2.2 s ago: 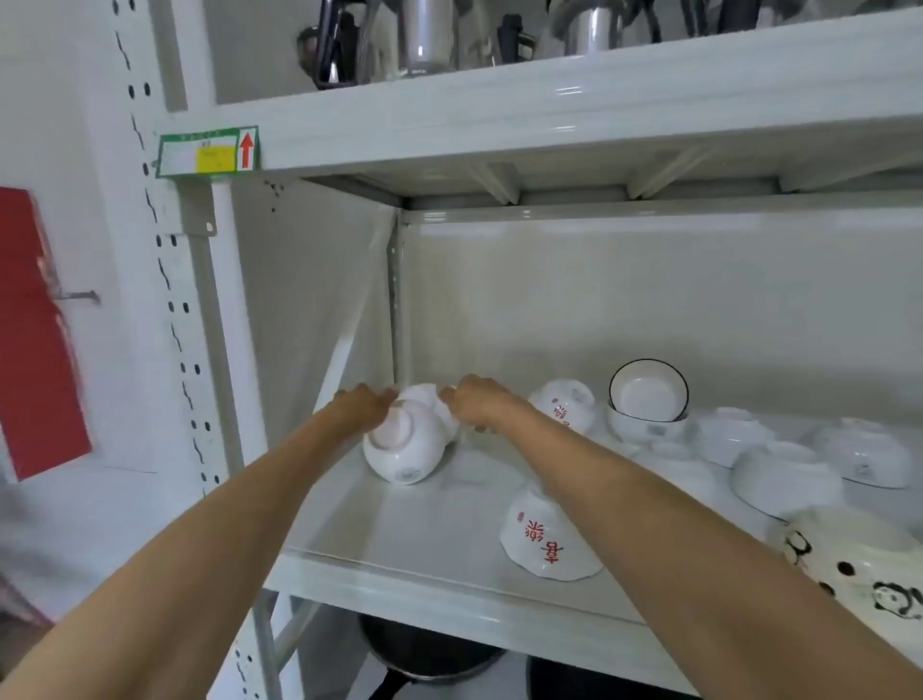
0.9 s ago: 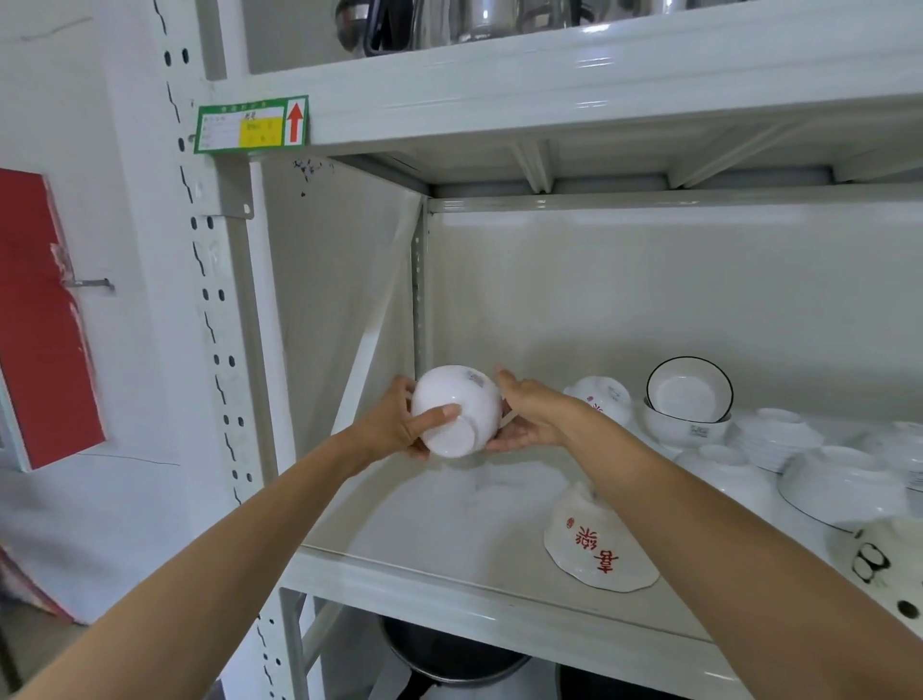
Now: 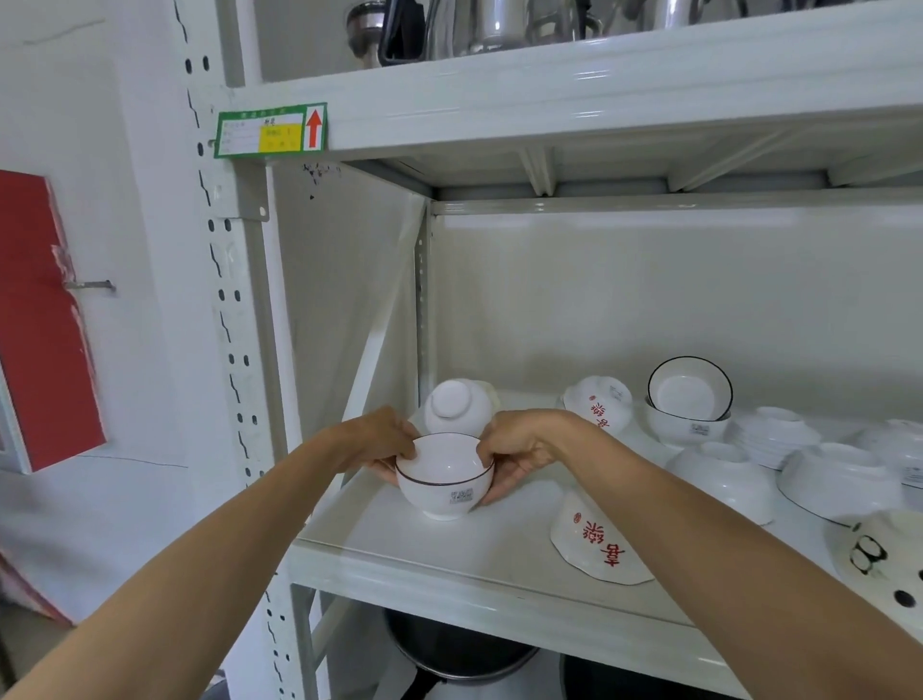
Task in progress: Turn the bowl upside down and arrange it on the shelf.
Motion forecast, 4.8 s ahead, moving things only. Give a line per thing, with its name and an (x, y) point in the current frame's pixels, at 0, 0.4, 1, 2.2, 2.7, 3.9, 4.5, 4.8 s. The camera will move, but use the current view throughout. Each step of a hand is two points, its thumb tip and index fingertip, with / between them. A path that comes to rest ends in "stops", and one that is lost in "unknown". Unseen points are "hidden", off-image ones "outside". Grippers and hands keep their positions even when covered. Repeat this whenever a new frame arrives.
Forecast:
speckled bowl with brown rim: (459, 407) (458, 408) (459, 408) (502, 433) (504, 437) (508, 444) stops
cream bowl: hidden hidden (474, 387) (474, 387) (474, 387) (461, 354) (454, 379) (451, 389)
left hand: (405, 456)/(420, 458) (434, 391)/(423, 418) (445, 394)/(435, 417) (468, 418)/(473, 427) (464, 396)/(465, 416) (467, 366)/(438, 359) (437, 363)/(444, 370) (423, 402)/(440, 393)
right hand: (487, 473)/(477, 473) (489, 405)/(497, 417) (475, 390)/(487, 409) (540, 420)/(530, 424) (527, 403)/(529, 419) (509, 347)/(498, 362) (484, 366)/(484, 380) (496, 390)/(488, 391)

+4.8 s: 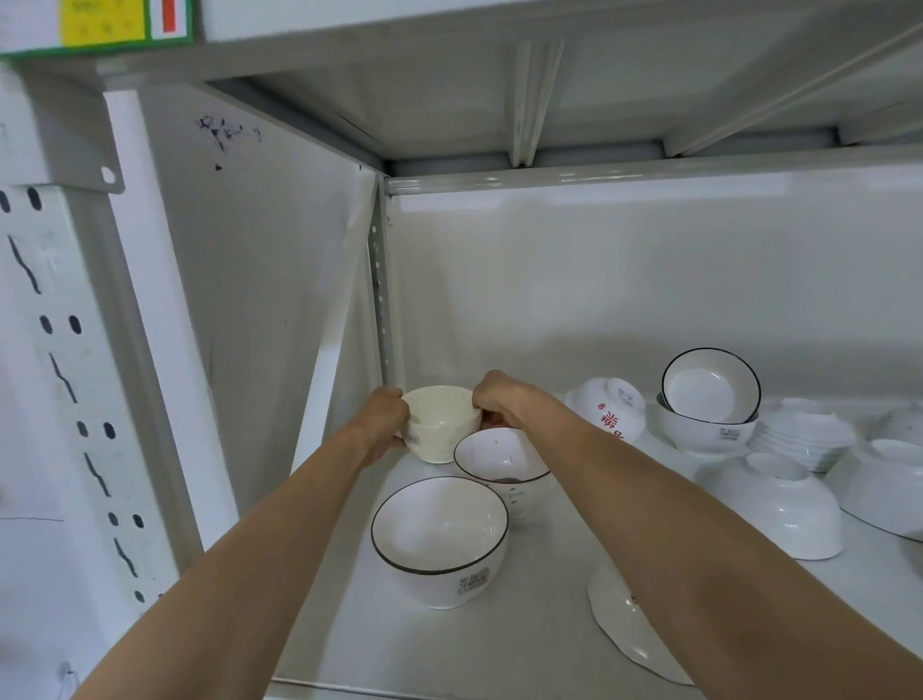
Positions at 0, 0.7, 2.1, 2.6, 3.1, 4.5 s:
small bowl with red characters: (607, 410) (607, 410) (612, 389) (620, 426) (616, 468) (612, 474)
white bowl with thin reddish rim: (608, 440) (608, 440) (608, 440) (608, 440) (608, 440) (600, 368)
left hand: (397, 429)/(417, 415) (467, 366)/(457, 368) (614, 393)/(572, 386) (624, 406)/(593, 406) (576, 454)/(588, 448) (580, 355)/(537, 357)
right hand: (485, 404)/(477, 408) (565, 361)/(565, 360) (662, 358)/(637, 388) (654, 431)/(648, 444) (671, 466)/(661, 466) (616, 341)/(617, 356)

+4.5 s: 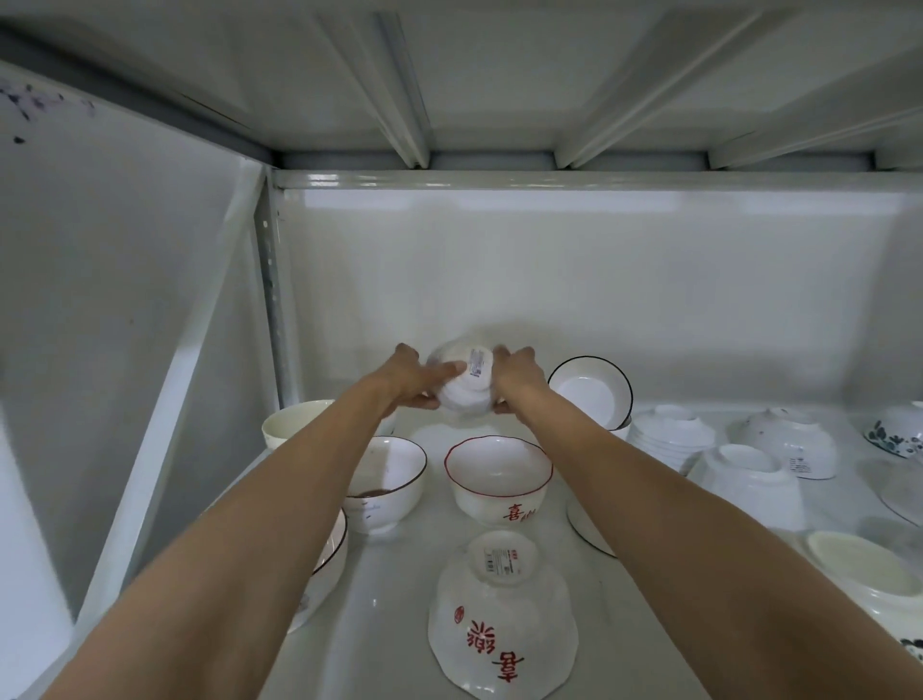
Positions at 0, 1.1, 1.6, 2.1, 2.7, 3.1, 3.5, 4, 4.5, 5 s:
white bowl with thin reddish rim: (467, 375) (445, 422) stops
small white bowl with black rim: (591, 391) (591, 391) (591, 391) (593, 392) (594, 397) (597, 408) (613, 410) stops
smooth white bowl with black rim: (584, 528) (584, 528) (584, 528) (584, 528) (584, 528) (584, 528) (584, 528) (707, 534) (719, 532) (693, 479)
left hand: (464, 361)/(429, 362) (397, 414)/(404, 415) (471, 360)/(466, 361) (557, 396)/(550, 393) (540, 403)/(549, 398) (541, 409)/(550, 400) (590, 403)/(573, 424) (634, 465)/(600, 484) (666, 472)/(600, 474) (654, 498)/(607, 434)
right hand: (502, 347)/(507, 362) (484, 416)/(484, 422) (514, 354)/(513, 354) (638, 395)/(633, 390) (641, 395)/(634, 394) (641, 407)/(635, 407) (649, 408)/(650, 420) (623, 468)/(655, 489) (662, 492)/(675, 492) (667, 451)/(672, 480)

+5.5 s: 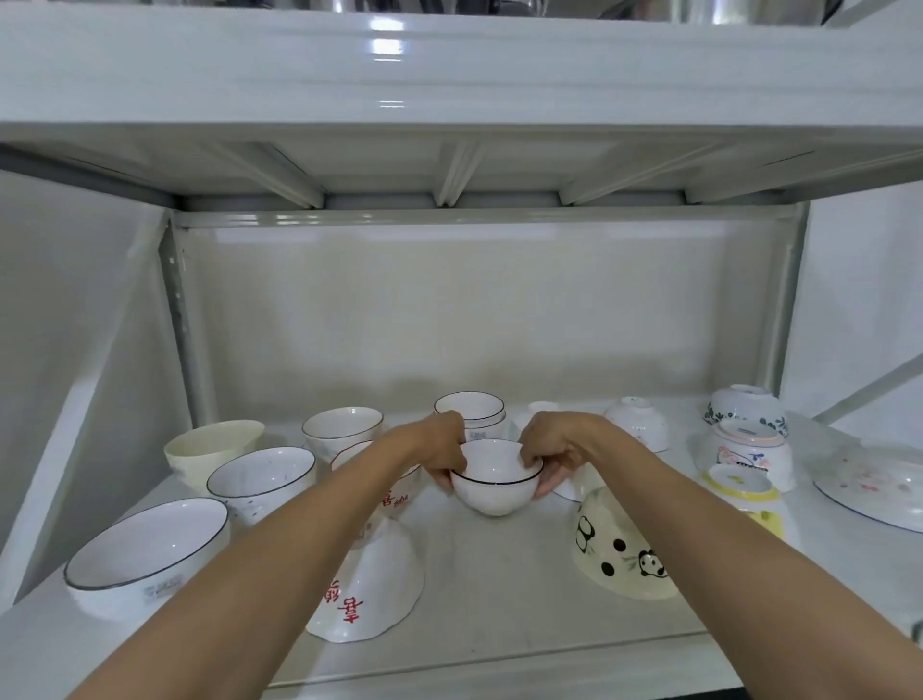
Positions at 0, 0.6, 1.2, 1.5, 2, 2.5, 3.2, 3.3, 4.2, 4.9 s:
smooth white bowl with black rim: (495, 476) (524, 467) stops
ribbed white bowl with black rim: (577, 483) (577, 483) (589, 467) (584, 465) (594, 408) (598, 430) (582, 462) stops
plain white ridged bowl: (538, 414) (538, 414) (538, 414) (538, 414) (538, 414) (538, 414) (538, 414) (538, 414) (561, 397) (563, 395)
left hand: (455, 466)/(461, 466) (491, 427)/(483, 428) (582, 432)/(553, 459) (584, 432)/(549, 456) (597, 420)/(565, 400) (587, 390)/(566, 416) (552, 415)/(534, 430) (542, 402)/(534, 418) (557, 380)/(527, 377) (575, 386)/(544, 396)
right hand: (533, 465)/(523, 464) (549, 408)/(547, 424) (577, 420)/(610, 457) (585, 421)/(609, 447) (613, 372)/(614, 418) (628, 427)/(619, 439) (598, 428)/(605, 435) (587, 406)/(595, 420) (573, 370)/(575, 398) (585, 388)/(581, 395)

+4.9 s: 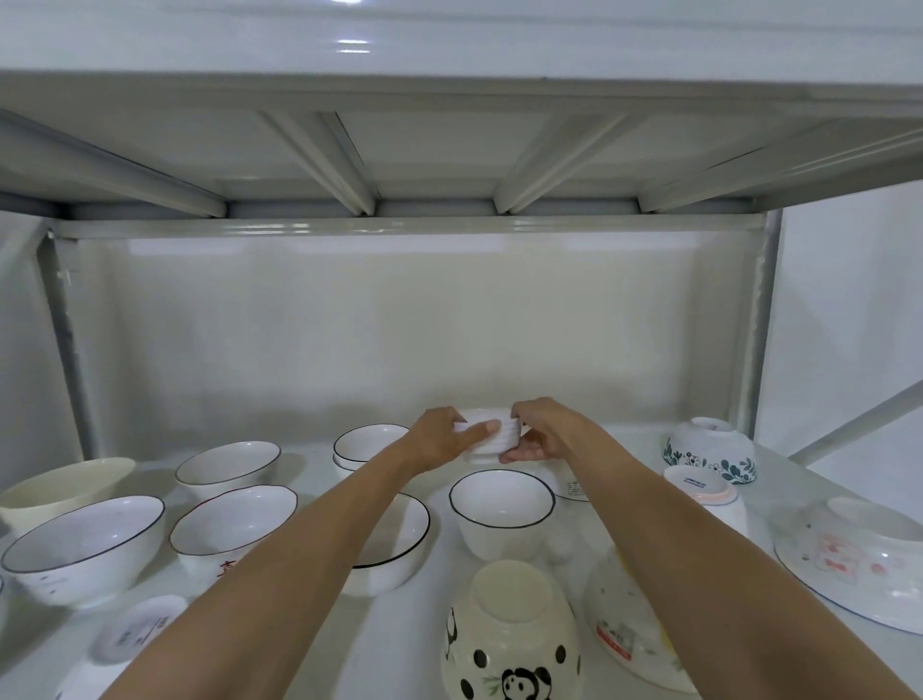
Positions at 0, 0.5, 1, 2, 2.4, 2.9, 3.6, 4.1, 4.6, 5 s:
plain white ridged bowl: (489, 432) (485, 446) (465, 446) stops
small speckled bowl with dark rim: (568, 482) (568, 482) (568, 482) (604, 430) (594, 420) (592, 450) stops
pink-rimmed cartoon bowl: (707, 498) (707, 498) (707, 498) (707, 498) (707, 498) (707, 498) (707, 498) (707, 498) (715, 521) (700, 461)
left hand: (495, 424)/(466, 434) (458, 446)/(452, 449) (530, 423)/(536, 432) (579, 412)/(539, 406) (577, 453)/(546, 397) (573, 465)/(549, 463) (582, 438)/(569, 420) (680, 472)/(628, 485) (691, 479)/(641, 495) (700, 473)/(646, 451)
right hand: (514, 424)/(511, 432) (515, 452)/(509, 458) (590, 418)/(589, 423) (606, 392)/(597, 421) (604, 397)/(605, 428) (607, 441)/(600, 446) (630, 432)/(628, 439) (670, 442)/(698, 466) (688, 452)/(714, 487) (720, 417)/(721, 444)

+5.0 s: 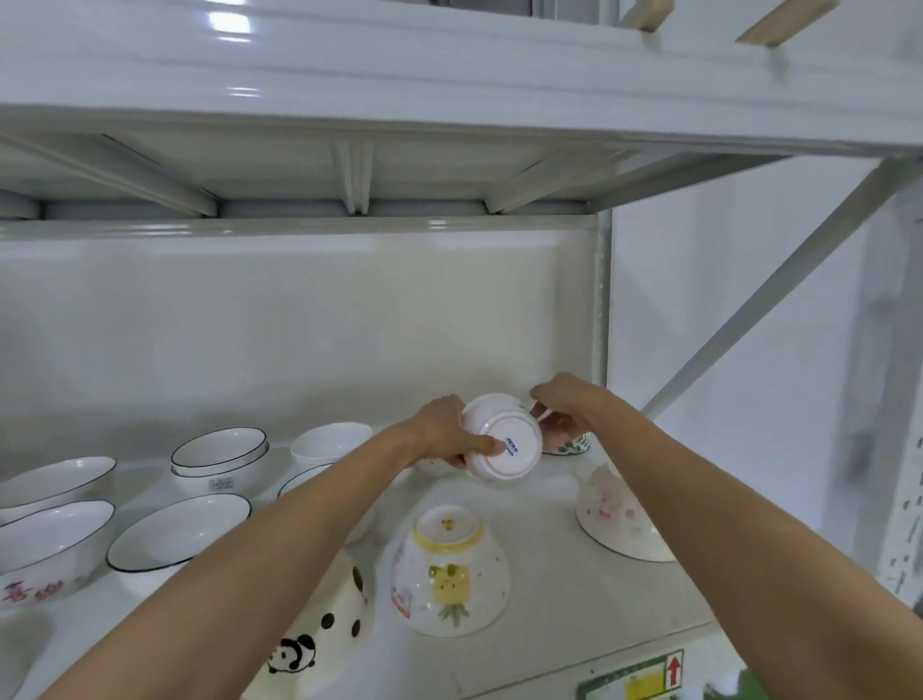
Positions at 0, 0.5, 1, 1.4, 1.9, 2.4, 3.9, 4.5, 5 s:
pink-rimmed cartoon bowl: (500, 437) (506, 448) (498, 475) (522, 470) stops
bowl with green leaf pattern: (568, 443) (568, 443) (568, 443) (568, 443) (563, 426) (564, 430) (562, 421) (588, 429) (588, 429)
left hand: (506, 448)/(474, 433) (482, 410)/(461, 431) (454, 471)/(451, 472) (480, 416)/(472, 429) (549, 398)/(529, 405) (555, 405)/(528, 426) (520, 421)/(511, 415) (573, 396)/(566, 402) (644, 451)/(588, 485)
right hand: (537, 398)/(537, 421) (532, 434)/(524, 447) (529, 452)/(519, 453) (530, 425)/(536, 432) (584, 404)/(581, 414) (567, 403)/(578, 425) (578, 423)/(580, 423) (591, 407)/(602, 409) (629, 440)/(669, 486)

